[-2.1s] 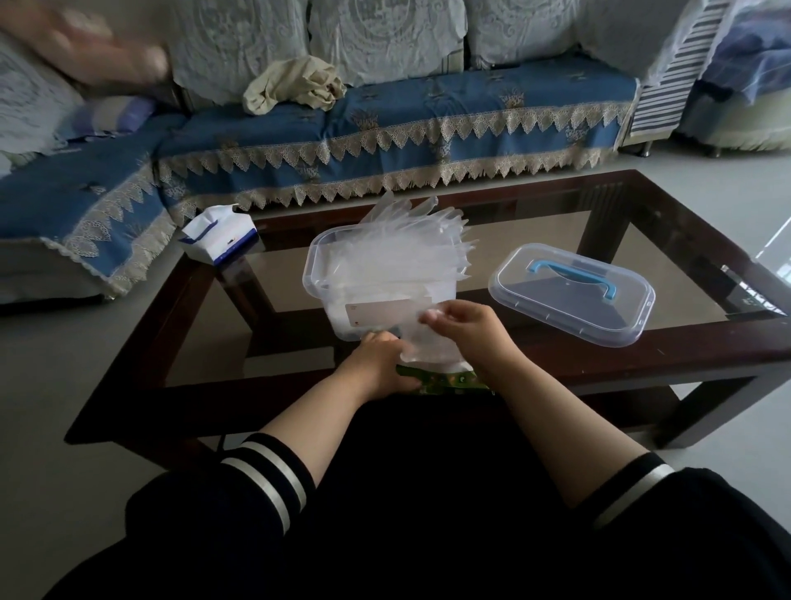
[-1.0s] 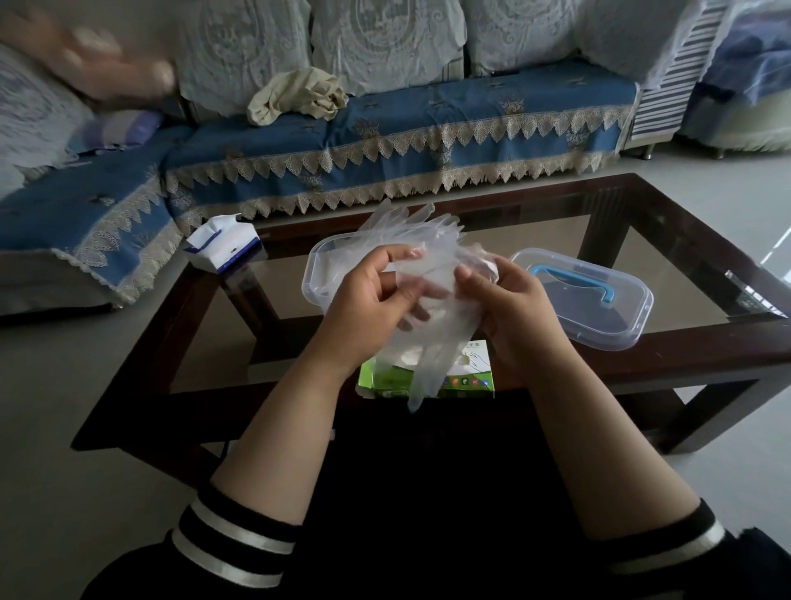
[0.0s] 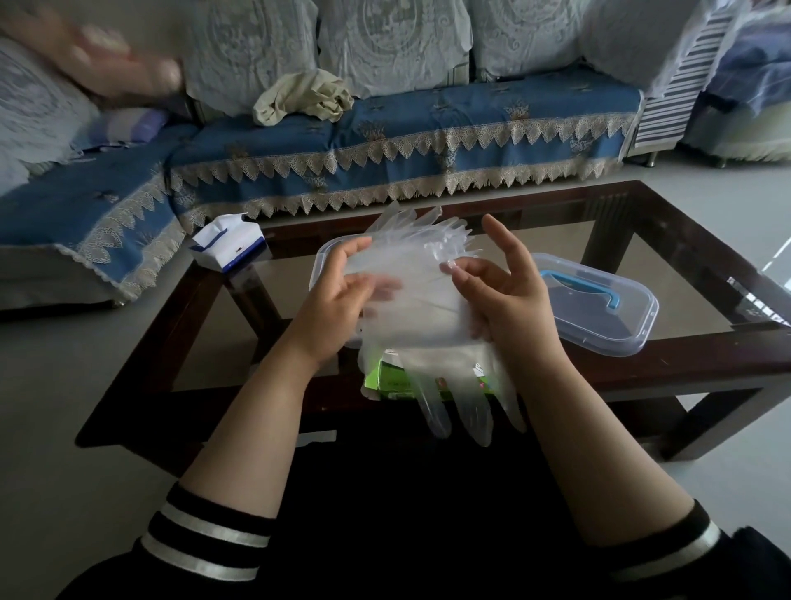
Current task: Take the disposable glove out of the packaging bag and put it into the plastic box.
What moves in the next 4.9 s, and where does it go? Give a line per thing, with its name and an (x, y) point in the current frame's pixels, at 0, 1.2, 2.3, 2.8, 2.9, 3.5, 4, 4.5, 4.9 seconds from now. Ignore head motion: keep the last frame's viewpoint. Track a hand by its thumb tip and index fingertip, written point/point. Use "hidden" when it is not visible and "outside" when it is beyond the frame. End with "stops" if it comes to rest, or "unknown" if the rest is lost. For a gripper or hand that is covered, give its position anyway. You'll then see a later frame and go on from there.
clear disposable glove: (426, 328) (410, 257) hidden hidden hidden hidden hidden hidden hidden
clear disposable glove: hidden hidden hidden (426, 357) (425, 344) (449, 292) (444, 344) (446, 339) (424, 355)
left hand: (378, 268)/(377, 242) (388, 248)/(357, 231) (427, 389)/(422, 342) (422, 391)/(426, 355) (424, 389)/(424, 363) (394, 287)/(404, 293) (469, 301)/(456, 272) (407, 282)/(403, 253) (446, 299)/(415, 252)
right hand: (452, 273)/(479, 221) (445, 319)/(443, 312) (430, 364)/(430, 365) (426, 346)/(435, 355) (420, 331)/(419, 335) (481, 282)/(456, 284) (450, 311)/(460, 297) (453, 306)/(440, 307) (457, 302)/(443, 306)

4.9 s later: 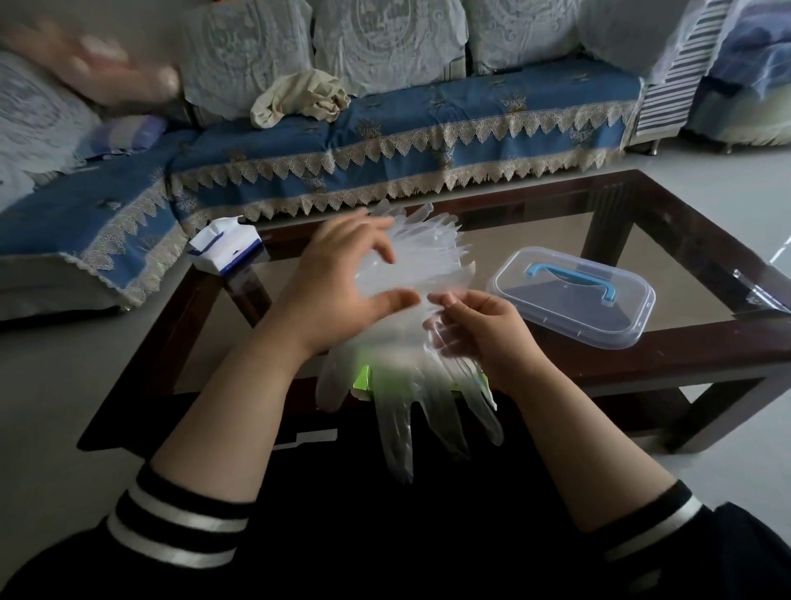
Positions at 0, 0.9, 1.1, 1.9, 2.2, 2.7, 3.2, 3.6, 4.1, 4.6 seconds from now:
clear disposable glove: (408, 353) (376, 228) (386, 230) hidden hidden hidden hidden hidden hidden hidden
left hand: (425, 296)/(396, 249) (323, 206)/(326, 206) (332, 220)/(322, 213) (414, 333)/(411, 322) (414, 388)/(407, 335) (412, 383)/(408, 343) (416, 384)/(406, 341) (413, 383)/(407, 345) (414, 381)/(412, 350) (417, 388)/(422, 361)
right hand: (442, 299)/(428, 304) (486, 270)/(497, 259) (470, 275)/(474, 268) (414, 367)/(422, 356) (409, 365)/(409, 357) (416, 351)/(417, 354) (391, 361)/(395, 354) (396, 351)/(403, 356) (412, 335)/(419, 341) (400, 352)/(405, 351)

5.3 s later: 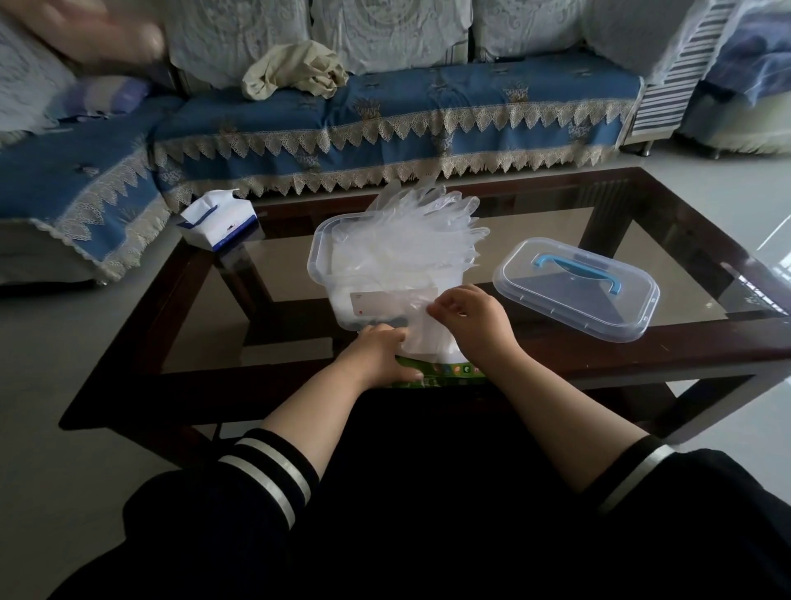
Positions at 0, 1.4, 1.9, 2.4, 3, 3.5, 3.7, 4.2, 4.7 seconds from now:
green glove package: (431, 369) (434, 363) (436, 361) (445, 369) (438, 354) (437, 352) (437, 352) (440, 353) (462, 361)
clear disposable glove: (429, 330) (467, 309) (476, 312) (492, 322) (524, 285) (439, 162) (404, 197) hidden hidden
clear disposable glove: hidden hidden hidden hidden (460, 362) (460, 362) (460, 362) (460, 362) (459, 344)
left hand: (425, 370)/(415, 344) (415, 352)/(406, 322) (484, 272)/(527, 237) (530, 274)/(521, 279) (562, 221)/(534, 208) (373, 142)/(375, 156) (341, 180)/(338, 193) (353, 206)/(327, 190) (438, 355)/(453, 313)
right hand: (426, 305)/(432, 311) (511, 267)/(495, 275) (521, 294)/(504, 292) (457, 386)/(470, 339) (475, 387)/(470, 336) (475, 381)/(475, 323) (473, 382)/(474, 324) (461, 374)/(463, 310) (463, 323)/(464, 320)

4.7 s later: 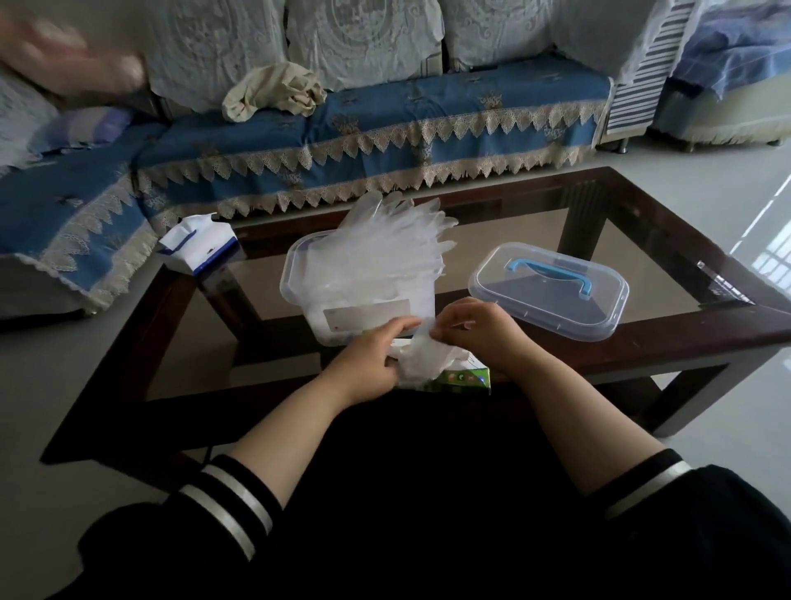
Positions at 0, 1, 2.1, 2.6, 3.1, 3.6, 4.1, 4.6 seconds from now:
green glove package: (433, 370) (428, 371) (406, 367) (406, 367) (406, 367) (406, 367) (419, 367) (410, 362)
clear disposable glove: (425, 354) (418, 330) (456, 345) (429, 249) (380, 229) hidden hidden hidden
clear disposable glove: hidden hidden hidden (411, 336) (411, 336) (406, 335) (410, 347) (461, 319)
left hand: (410, 366)/(423, 323) (426, 368)/(419, 335) (471, 270)/(454, 219) (390, 190)/(418, 201) (334, 215)/(326, 227) (340, 230)/(335, 239) (418, 384)/(407, 318) (402, 376)/(415, 339)
right hand: (430, 332)/(433, 330) (449, 291)/(432, 289) (480, 263)/(478, 257) (541, 249)/(550, 246) (486, 264)/(482, 273) (422, 304)/(439, 298) (418, 333)/(426, 342) (496, 262)/(479, 281)

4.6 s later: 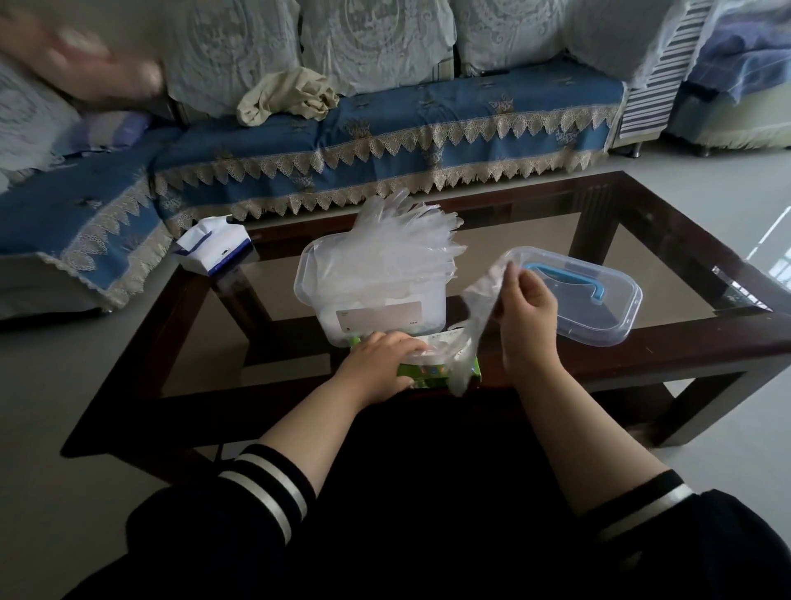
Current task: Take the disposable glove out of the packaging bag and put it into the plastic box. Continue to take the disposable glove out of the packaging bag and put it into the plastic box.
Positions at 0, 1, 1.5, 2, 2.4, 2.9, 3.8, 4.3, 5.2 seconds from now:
clear disposable glove: (475, 322) (460, 323) (397, 223) hidden hidden hidden hidden hidden hidden
clear disposable glove: hidden hidden hidden hidden hidden (413, 354) (459, 299) (440, 293) (404, 225)
left hand: (413, 378)/(427, 341) (471, 258)/(477, 242) (339, 180)/(343, 174) (335, 216)/(321, 203) (409, 363)/(407, 332) (410, 376)/(410, 333) (407, 369)/(407, 343) (427, 249)/(417, 218) (344, 185)/(345, 170)
right hand: (510, 265)/(491, 284) (477, 277)/(491, 283) (493, 266)/(494, 272) (421, 329)/(429, 325) (413, 352)/(409, 343) (421, 346)/(426, 354) (481, 270)/(463, 287) (462, 280)/(436, 309) (488, 292)/(485, 287)

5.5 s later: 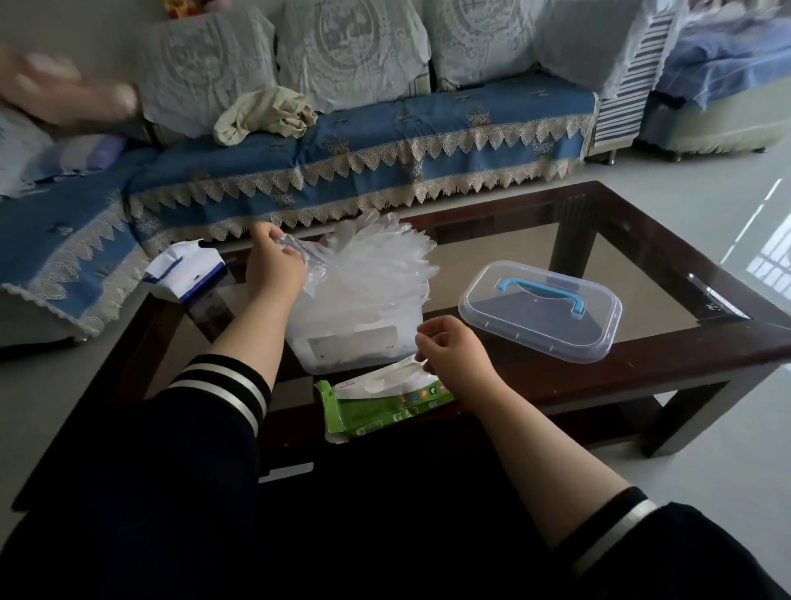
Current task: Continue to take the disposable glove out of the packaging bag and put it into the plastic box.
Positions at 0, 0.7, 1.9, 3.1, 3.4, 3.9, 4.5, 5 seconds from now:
clear disposable glove: hidden hidden (387, 380) (385, 373) (403, 354) (390, 375) (368, 363) (395, 345)
left hand: (281, 250)/(277, 236) (384, 383)/(377, 359) (380, 405)/(375, 364) (386, 409)/(381, 379) (386, 406)/(378, 376) (328, 304)/(366, 333) (372, 329)/(387, 280) (387, 313)/(409, 294)
right hand: (419, 337)/(418, 331) (377, 388)/(371, 366) (388, 363)/(391, 371) (379, 351)/(393, 338) (399, 328)/(399, 334) (384, 376)/(370, 317) (406, 341)/(405, 345) (412, 321)/(414, 287)

